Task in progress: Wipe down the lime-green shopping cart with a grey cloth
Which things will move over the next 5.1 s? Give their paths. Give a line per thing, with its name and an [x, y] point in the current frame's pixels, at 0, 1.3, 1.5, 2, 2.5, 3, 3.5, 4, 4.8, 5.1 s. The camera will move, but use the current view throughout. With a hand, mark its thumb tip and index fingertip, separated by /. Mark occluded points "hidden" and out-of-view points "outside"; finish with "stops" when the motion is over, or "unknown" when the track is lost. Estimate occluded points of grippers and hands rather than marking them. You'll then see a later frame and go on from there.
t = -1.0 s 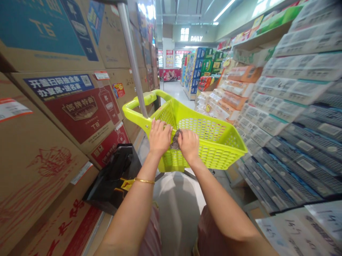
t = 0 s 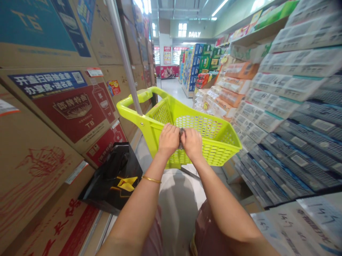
grey cloth: [182, 136] [198, 145] [193, 143] [185, 141] [200, 144] [191, 138] [204, 145] [189, 141] [191, 137] [195, 144]
left hand: [179, 132]/[179, 134] [183, 132]/[182, 134] [182, 132]/[182, 135] [180, 132]/[180, 134] [187, 133]/[187, 135] stops
right hand: [183, 133]/[182, 131] [202, 138]/[202, 137] [197, 135]/[196, 137] [188, 136]/[189, 134] [204, 137]/[203, 139] [192, 134]/[191, 135] [211, 137]/[209, 139] [191, 136]/[191, 135] [192, 135]/[191, 135] [197, 138]/[198, 136]

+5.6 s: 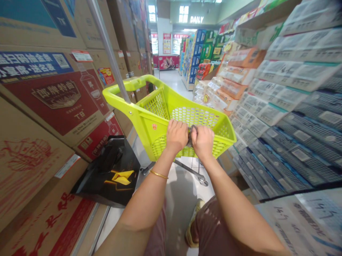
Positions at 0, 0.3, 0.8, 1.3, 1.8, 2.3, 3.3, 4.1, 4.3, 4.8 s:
grey cloth: [190, 136] [188, 135] [198, 137] [188, 136] [196, 137] [194, 138] [193, 139] [190, 135] [193, 138] [195, 139]
right hand: [194, 130]/[193, 130] [189, 130]/[190, 129] [202, 130]/[202, 131] [192, 130]/[192, 129] [200, 130]/[200, 131] [198, 132]/[198, 131] [196, 133]/[196, 130] [191, 131]/[191, 128] [196, 132]/[196, 130] [199, 132]/[199, 131]

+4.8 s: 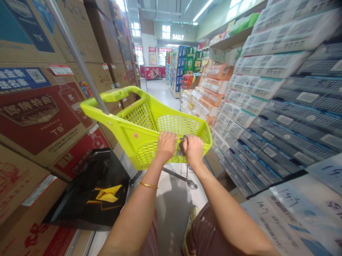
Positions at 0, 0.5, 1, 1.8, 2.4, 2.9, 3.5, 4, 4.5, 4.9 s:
lime-green shopping cart: [150, 128] [151, 128] [152, 128] [160, 129] [158, 126] stops
grey cloth: [182, 146] [182, 146] [182, 145] [188, 149] [175, 145] [183, 151] [182, 148] [189, 152] [183, 149] [189, 151]
left hand: [177, 138]/[176, 140] [176, 138]/[176, 139] [177, 138]/[177, 140] [183, 140]/[183, 142] [172, 138]/[175, 140] [175, 138]/[176, 139] [181, 141]/[182, 142] stops
right hand: [184, 140]/[184, 138] [184, 140]/[184, 138] [184, 139]/[184, 138] [190, 142]/[191, 142] [176, 141]/[177, 141] [185, 144]/[186, 143] [181, 142]/[182, 141] [191, 145]/[192, 146] [185, 144]/[186, 142] [191, 145]/[191, 146]

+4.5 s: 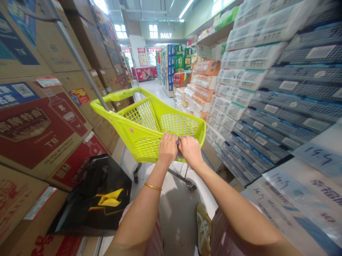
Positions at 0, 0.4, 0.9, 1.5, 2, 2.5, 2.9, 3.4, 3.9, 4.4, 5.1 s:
lime-green shopping cart: [152, 126] [152, 126] [152, 126] [152, 126] [151, 126] [152, 127] [155, 126] [160, 123] stops
grey cloth: [178, 147] [184, 149] [179, 148] [178, 145] [191, 152] [190, 152] [184, 154] [173, 156] [182, 154] [182, 155] [178, 156]
left hand: [176, 139]/[177, 141] [178, 139]/[178, 141] [176, 139]/[178, 141] [177, 139]/[178, 141] [177, 138]/[178, 140] [186, 141]/[189, 144] [180, 143]/[182, 145] [171, 142]/[173, 147] [177, 145]/[176, 148] [176, 148]/[175, 151] [174, 148]/[174, 152]
right hand: [180, 142]/[180, 140] [185, 142]/[186, 143] [181, 142]/[182, 142] [178, 140]/[179, 139] [191, 143]/[192, 144] [192, 142]/[192, 145] [186, 145]/[187, 148] [172, 148]/[173, 149] [182, 145]/[183, 148] [181, 145]/[182, 148] [176, 146]/[177, 150]

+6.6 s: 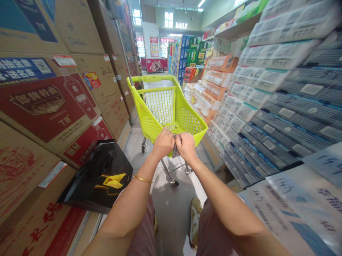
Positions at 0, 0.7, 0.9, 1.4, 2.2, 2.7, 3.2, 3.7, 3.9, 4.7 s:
grey cloth: [175, 146] [178, 144] [175, 144] [171, 147] [171, 146] [188, 141] [170, 146] [187, 142] [179, 143] [185, 141]
left hand: [174, 137]/[174, 141] [169, 134]/[168, 139] [168, 135]/[167, 138] [169, 140]/[167, 144] stops
right hand: [177, 136]/[177, 140] [179, 134]/[180, 138] [177, 134]/[178, 138] [170, 137]/[172, 140] [171, 137]/[172, 139] [188, 132]/[188, 134] [170, 138]/[171, 139] [188, 131]/[188, 133] [180, 134]/[181, 136] [187, 131]/[187, 134]

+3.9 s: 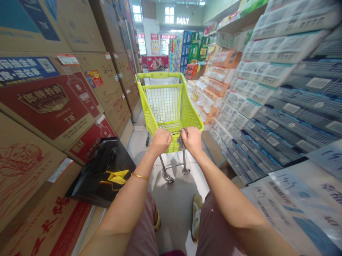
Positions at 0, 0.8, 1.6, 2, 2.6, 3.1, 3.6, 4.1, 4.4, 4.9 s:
right hand: [182, 131]/[183, 133] [189, 128]/[189, 131] [182, 130]/[184, 133] [176, 131]/[178, 134] [174, 134]/[177, 134] [178, 132]/[179, 134] [183, 132]/[184, 133] [174, 134]/[175, 135] [174, 135]/[176, 135] [188, 130]/[188, 131]

